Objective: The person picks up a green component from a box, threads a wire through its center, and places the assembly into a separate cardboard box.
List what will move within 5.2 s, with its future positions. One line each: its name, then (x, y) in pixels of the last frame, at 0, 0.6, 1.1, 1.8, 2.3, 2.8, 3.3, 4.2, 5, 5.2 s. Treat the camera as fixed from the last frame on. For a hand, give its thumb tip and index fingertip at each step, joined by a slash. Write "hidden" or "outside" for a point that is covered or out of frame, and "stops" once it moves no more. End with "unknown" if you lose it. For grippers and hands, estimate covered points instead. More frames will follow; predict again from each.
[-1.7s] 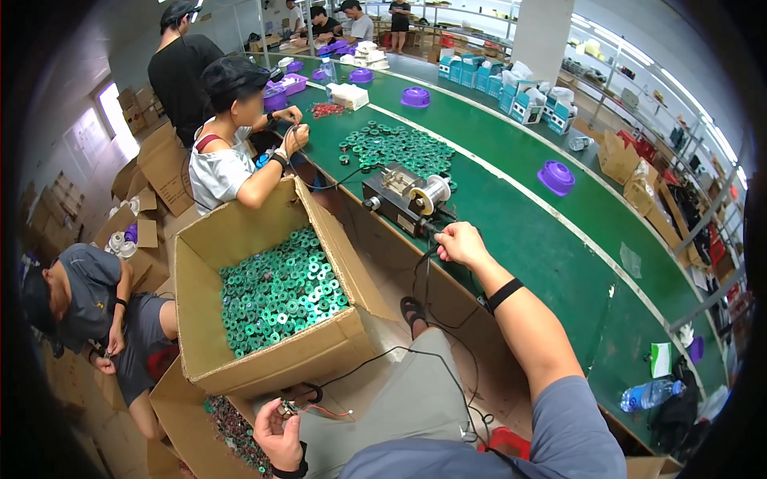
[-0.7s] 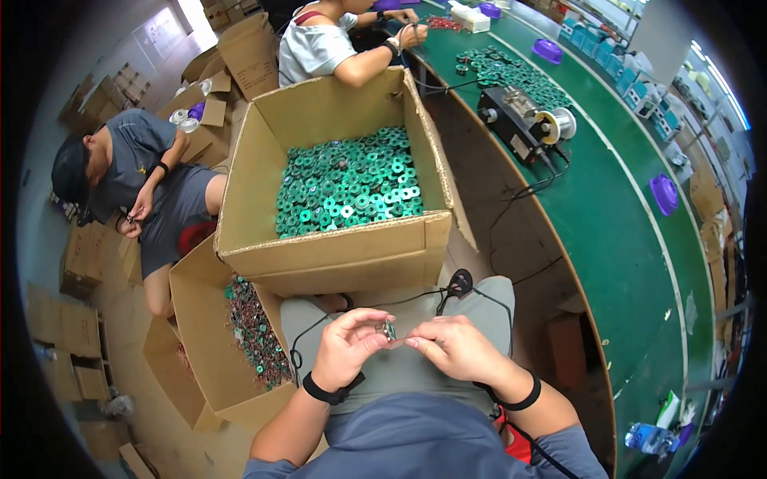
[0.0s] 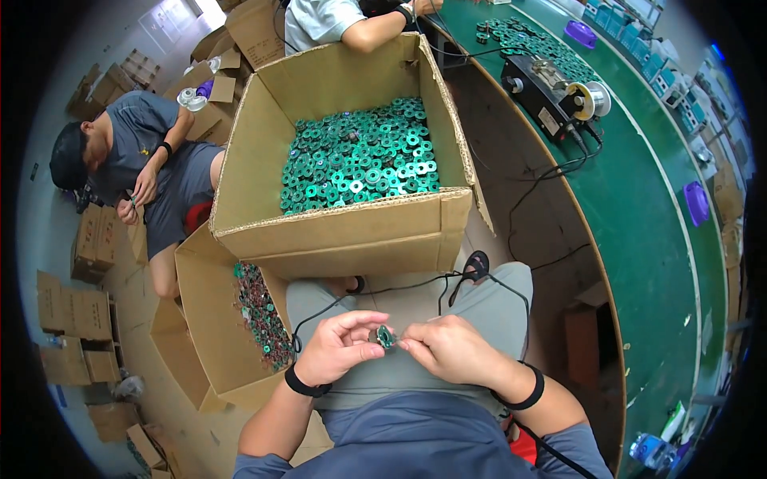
green ring-shaped circuit component: (385, 336) (362, 354) (368, 336) (344, 328) (356, 332) (347, 326) (352, 327) (361, 339) (359, 343) (371, 348)
thin red and black wire: (397, 342) (374, 349) hidden hidden (370, 337) (361, 331) (368, 325) (378, 332) (375, 349) (388, 342)
left hand: (380, 353)/(387, 320) (367, 371)/(366, 339) (375, 352)/(376, 321) (355, 344)/(351, 310) (362, 346)/(361, 314) (348, 336)/(350, 311) (348, 332)/(350, 308) (368, 349)/(362, 318) (374, 357)/(370, 327) (375, 360)/(374, 331)
right hand: (403, 345)/(411, 345) (380, 347)/(387, 351) (389, 333)/(390, 338) (373, 334)/(380, 335) (377, 342)/(391, 346) (375, 337)/(376, 344) (375, 332)/(379, 341) (383, 343)/(383, 356) (383, 355)/(385, 368) (391, 344)/(391, 357)

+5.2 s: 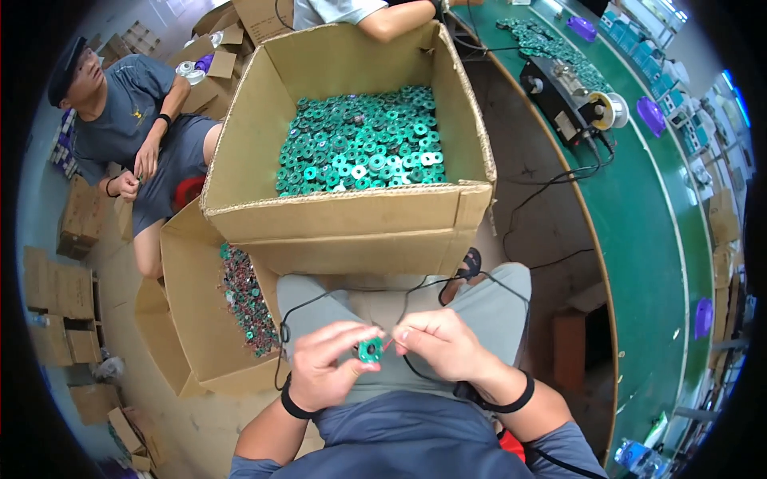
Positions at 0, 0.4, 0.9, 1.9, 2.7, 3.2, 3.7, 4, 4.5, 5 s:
green ring-shaped circuit component: (370, 350) (365, 350) (367, 347) (369, 352) (371, 348) (377, 353) (388, 353) (380, 353) (387, 355) (376, 345)
thin red and black wire: (388, 344) (383, 344) (388, 342) (387, 346) (386, 354) (395, 342) (402, 336) (397, 351) (403, 347) (395, 343)
left hand: (374, 363)/(375, 332) (369, 357)/(363, 327) (375, 358)/(374, 327) (374, 362)/(370, 330) (376, 357)/(379, 330) (385, 364)/(382, 335) (388, 365)/(389, 335) (387, 361)/(389, 336) (390, 367)/(390, 338) (365, 346)/(380, 323)
right hand: (392, 346)/(391, 360) (388, 343)/(388, 357) (402, 337)/(401, 350) (399, 349)/(402, 354) (404, 347)/(403, 354) (403, 353)/(409, 359) (415, 347)/(418, 354) (413, 351)/(417, 360) (416, 353)/(422, 361) (407, 348)/(418, 357)

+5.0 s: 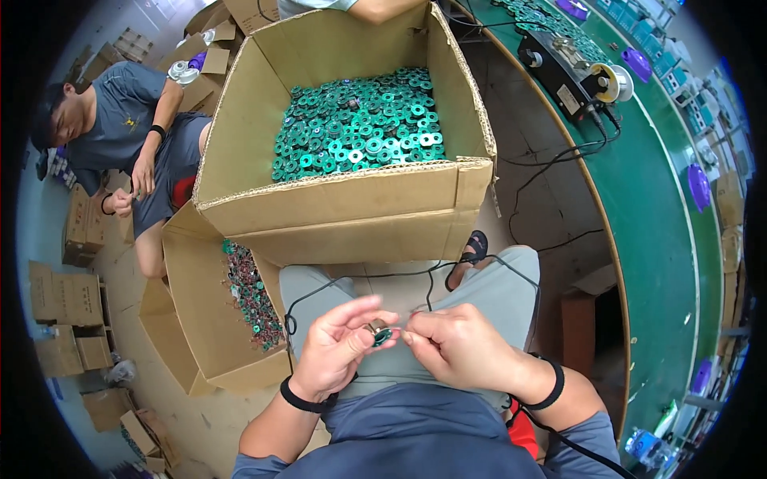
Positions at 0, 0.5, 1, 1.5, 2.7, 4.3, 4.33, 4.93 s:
green ring-shaped circuit component: (380, 332) (386, 334) (389, 339) (385, 331) (262, 315) hidden hidden hidden
thin red and black wire: (399, 329) (404, 323) (408, 333) (401, 340) (466, 311) (509, 255) (512, 253) (436, 294)
left hand: (368, 334)/(383, 309) (390, 351)/(395, 322) (394, 348)/(399, 325) (391, 347)/(395, 322) (249, 314)/(258, 290) (377, 132)/(372, 130) (379, 123)/(374, 122) (398, 329)/(396, 305)
right hand: (412, 336)/(424, 344) (411, 339)/(417, 345) (419, 344)/(427, 351) (421, 340)/(428, 349) (474, 317)/(473, 326) (504, 267)/(500, 262) (506, 264)/(500, 258) (435, 295)/(419, 284)

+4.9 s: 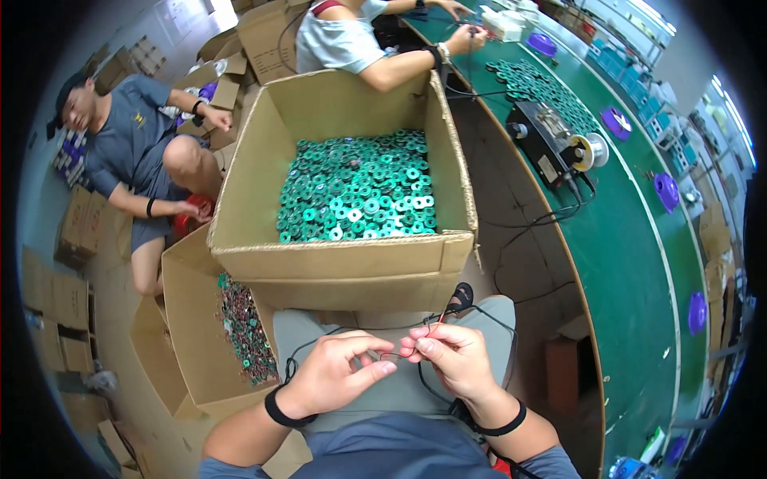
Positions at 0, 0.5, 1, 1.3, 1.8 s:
thin red and black wire: (422, 340) (279, 345) hidden hidden hidden
left hand: (389, 367)/(388, 348) (274, 367)/(283, 370) (230, 375)/(236, 372) (152, 374)/(163, 376) (200, 344)/(189, 302)
right hand: (421, 341)/(408, 332) (467, 362)/(443, 377) (450, 337)/(442, 354) (432, 348)/(425, 357) (507, 320)/(498, 324)

